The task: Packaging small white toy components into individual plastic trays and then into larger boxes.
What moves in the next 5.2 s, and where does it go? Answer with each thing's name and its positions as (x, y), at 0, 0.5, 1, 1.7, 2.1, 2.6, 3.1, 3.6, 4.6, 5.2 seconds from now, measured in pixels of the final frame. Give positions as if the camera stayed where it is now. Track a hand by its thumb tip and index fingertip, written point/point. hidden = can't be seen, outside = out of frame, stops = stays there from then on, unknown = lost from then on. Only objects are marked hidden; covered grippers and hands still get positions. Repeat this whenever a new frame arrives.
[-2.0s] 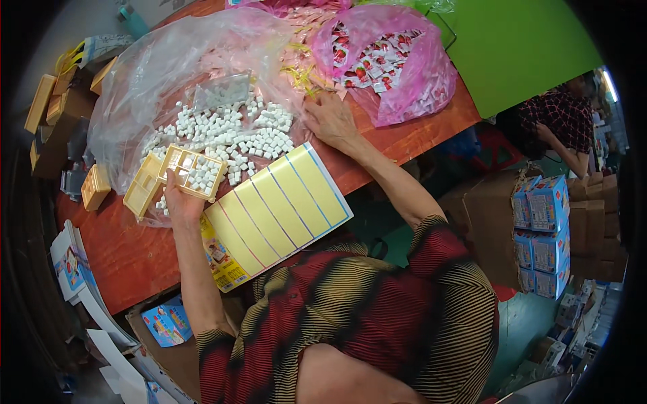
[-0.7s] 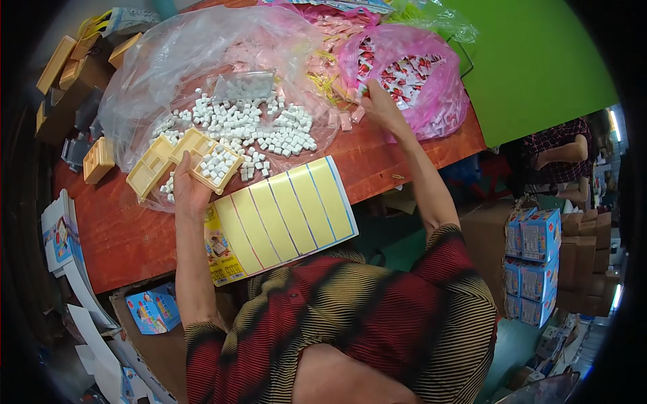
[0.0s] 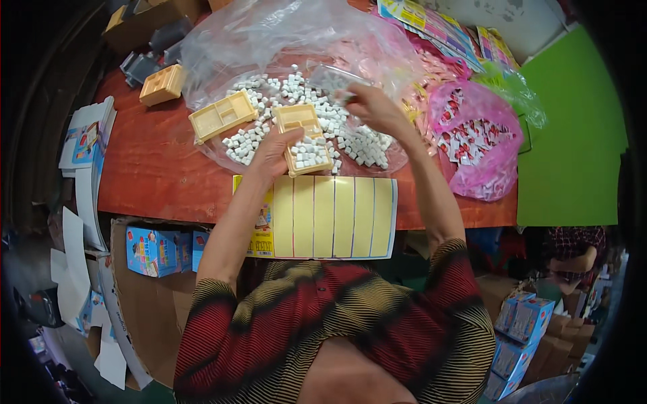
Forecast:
yellow compartment tray: (303, 139) (305, 138) (305, 138) (284, 140) (283, 140) (284, 142) (283, 137) (286, 134) (294, 141) (247, 159)
small red and white sachet: (343, 97) (297, 112) (299, 112) (276, 116) (276, 115) (275, 118) (272, 114) (273, 112) (282, 118) (233, 135)
clear plastic tray lid: hidden hidden hidden (334, 84) (334, 84) (332, 83) (338, 72) (371, 53) (295, 141) (247, 159)
left hand: (305, 133)/(308, 117) (307, 132)/(304, 114) (305, 134)/(306, 116) (281, 132)/(287, 118) (280, 132)/(287, 119) (280, 134)/(286, 120) (265, 119)/(284, 114) (263, 118)/(284, 110) (290, 129)/(294, 119) (247, 154)/(250, 142)
right hand: (352, 106)/(347, 99) (304, 118)/(299, 106) (305, 115)/(304, 113) (344, 100)/(348, 99) (340, 100)/(342, 100) (341, 98)/(342, 100) (349, 86)/(354, 86) (372, 61)/(374, 64) (319, 131)/(318, 139) (318, 148)/(321, 145)

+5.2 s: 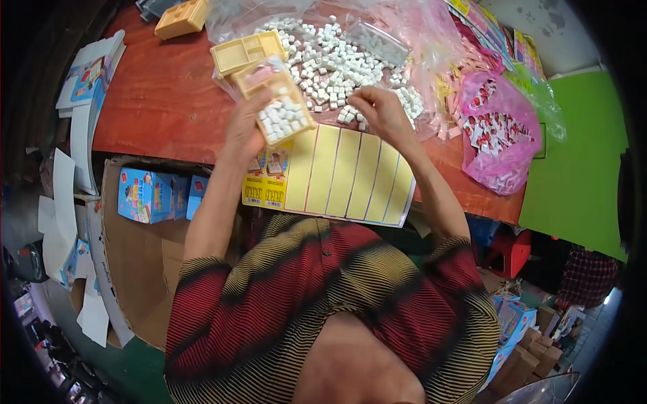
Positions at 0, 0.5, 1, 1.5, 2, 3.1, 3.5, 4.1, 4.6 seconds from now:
yellow compartment tray: (273, 101) (233, 138) (250, 136) (246, 137) (239, 129) (264, 116) (264, 121) (272, 124) (264, 120)
yellow printed label sticker: (276, 171) (276, 171) (276, 171) (276, 171) (276, 171) (287, 179) (288, 184) (286, 187) (282, 193)
small red and white sachet: (262, 74) (220, 116) (237, 114) (230, 116) (219, 112) (249, 100) (248, 103) (255, 104) (245, 101)
clear plastic tray lid: (273, 101) (232, 138) (249, 137) (245, 138) (238, 130) (263, 117) (263, 121) (271, 124) (263, 120)
left hand: (275, 96)/(279, 84) (230, 131)/(234, 118) (247, 130)/(252, 115) (241, 131)/(244, 117) (233, 124)/(241, 112) (267, 111)/(265, 98) (267, 113)/(264, 100) (272, 115)/(273, 103) (260, 110)/(266, 100)
right hand: (351, 104)/(353, 101) (295, 141)/(297, 119) (299, 136)/(288, 120) (298, 142)/(293, 132) (287, 146)/(276, 129) (307, 137)/(306, 128) (298, 156)/(295, 136) (305, 160)/(299, 153) (314, 173)/(306, 170)

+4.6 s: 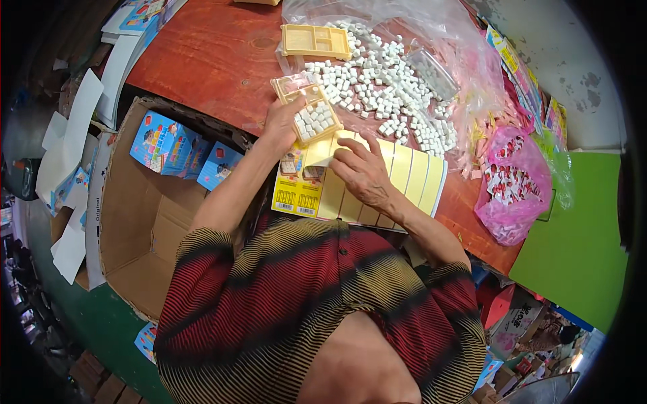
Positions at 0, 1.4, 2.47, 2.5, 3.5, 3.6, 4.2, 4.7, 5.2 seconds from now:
yellow compartment tray: (306, 108) (338, 123) (341, 135) (343, 132) (329, 118) (324, 117) (283, 100) (241, 89) (242, 82)
yellow compartment tray: (315, 41) (315, 41) (315, 41) (315, 41) (315, 41) (315, 41) (315, 41) (314, 48) (310, 62)
yellow printed label sticker: (312, 180) (339, 113) (334, 119) (335, 117) (320, 121) (312, 120) (272, 106) (239, 81) (240, 76)
small red and white sachet: (294, 85) (329, 93) (351, 103) (353, 102) (336, 104) (330, 102) (281, 84) (236, 68) (239, 63)
clear plastic tray lid: (306, 108) (338, 123) (341, 135) (343, 132) (329, 118) (324, 117) (283, 100) (241, 89) (242, 82)
left hand: (306, 98)/(313, 91) (335, 111)/(339, 106) (334, 112)/(341, 103) (330, 105)/(340, 101) (325, 123)/(326, 116) (320, 123)/(322, 116) (282, 106)/(285, 100) (238, 79)/(237, 79) (312, 63)/(319, 58)
right hand: (344, 171)/(338, 166) (367, 101)/(378, 99) (353, 122)/(341, 123) (357, 121)/(345, 122) (335, 125)/(335, 107) (329, 122)/(329, 105) (296, 103)/(297, 85) (322, 66)/(327, 65) (318, 97)/(321, 89)

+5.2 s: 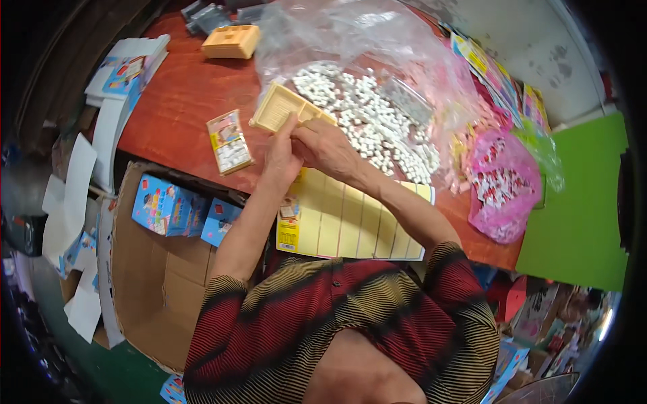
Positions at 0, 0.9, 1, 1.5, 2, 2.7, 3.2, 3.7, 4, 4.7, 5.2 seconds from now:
yellow compartment tray: (292, 114) (300, 135) (296, 134) (322, 109) (344, 110) (380, 93) (330, 85) (306, 98) (322, 107) (341, 111) (332, 112)
handful of small white pieces: hidden hidden hidden hidden hidden hidden hidden hidden (367, 98) (352, 123) (341, 123)
left hand: (295, 114)/(300, 106) (295, 128)/(290, 121) (293, 127)/(289, 119) (319, 103)/(324, 98) (336, 102)/(344, 103) (377, 92)/(386, 82) (332, 92)/(331, 83) (306, 103)/(295, 87) (322, 105)/(317, 91) (332, 101)/(343, 96) (320, 99)/(332, 94)
right hand: (305, 146)/(307, 138) (307, 110)/(309, 98) (307, 107)/(310, 99) (340, 110)/(339, 105) (352, 122)/(353, 114) (388, 93)/(404, 74) (355, 116)/(352, 108) (343, 119)/(345, 117) (362, 93)/(362, 96) (393, 91)/(374, 89) (366, 140)/(366, 138)

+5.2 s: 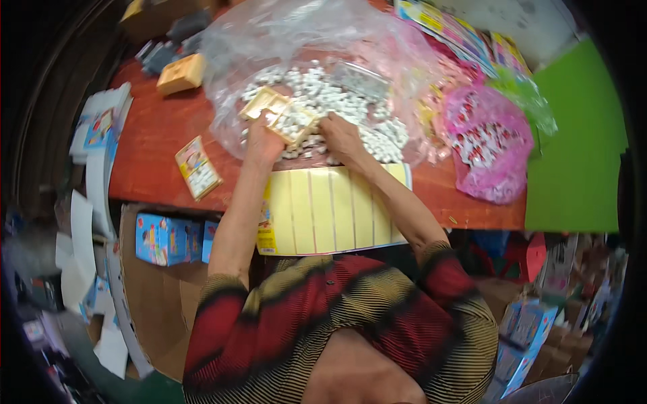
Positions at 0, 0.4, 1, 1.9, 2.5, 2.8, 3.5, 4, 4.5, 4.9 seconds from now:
yellow compartment tray: (280, 116) (277, 119) (292, 123) (298, 130) (319, 136) (333, 136) (326, 138) (321, 140) (312, 140) (312, 140)
small red and white sachet: hidden hidden (445, 139) (431, 139) (436, 136) (338, 108) (325, 118) (318, 115) (310, 115) (311, 116)
handful of small white pieces: (293, 124) (288, 127) (302, 135) (307, 142) (323, 148) (336, 152) (329, 154) (325, 156) (316, 156) (315, 156)
left hand: (264, 108)/(277, 99) (263, 110)/(277, 102) (279, 113)/(293, 107) (288, 120)/(299, 115) (315, 132)/(320, 117) (331, 139)/(335, 118) (323, 139)/(327, 119) (317, 140)/(323, 120) (307, 138)/(312, 119) (308, 139)/(313, 121)
right hand: (323, 133)/(323, 130) (354, 125)/(352, 121) (449, 142)/(453, 142) (437, 147)/(434, 143) (435, 142)/(434, 138) (345, 117)/(344, 107) (331, 111)/(329, 100) (337, 108)/(336, 102) (352, 93)/(354, 92) (351, 91)/(353, 91)

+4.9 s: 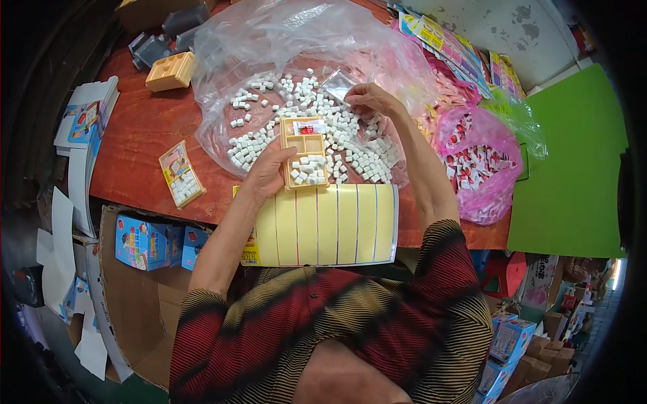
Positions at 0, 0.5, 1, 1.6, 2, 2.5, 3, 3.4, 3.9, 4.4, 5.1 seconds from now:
yellow compartment tray: (304, 153) (302, 153) (299, 147) (292, 137) (303, 136) (307, 146) (283, 152) (200, 176) (203, 188) (219, 191) (225, 191)
small red and white sachet: (306, 127) (303, 128) (298, 122) (285, 113) (296, 111) (301, 119) (278, 128) (187, 157) (189, 172) (203, 172) (207, 173)
clear plastic tray lid: (344, 88) (344, 90) (349, 81) (378, 69) (311, 141) (308, 147) (283, 154) (199, 178) (199, 191) (214, 195) (219, 196)
handful of small white pieces: (306, 170) (304, 170) (302, 165) (299, 153) (310, 151) (313, 164) (287, 172) (213, 191) (215, 202) (231, 205) (236, 205)
left hand: (300, 152)/(307, 132) (297, 152)/(302, 131) (294, 145)/(299, 127) (282, 129)/(290, 118) (271, 117)/(304, 113) (296, 133)/(307, 125) (280, 153)/(284, 138) (197, 177)/(195, 158) (196, 189)/(195, 171) (211, 188)/(211, 171) (216, 190)/(214, 171)
right hand: (348, 104)/(350, 103) (348, 106)/(350, 105) (356, 94)/(355, 96) (387, 57)/(388, 63) (328, 124)/(332, 132) (332, 141)/(336, 149) (336, 144)/(330, 142) (265, 199)/(263, 187) (258, 193)/(251, 188) (264, 186)/(249, 179) (272, 205)/(261, 198)

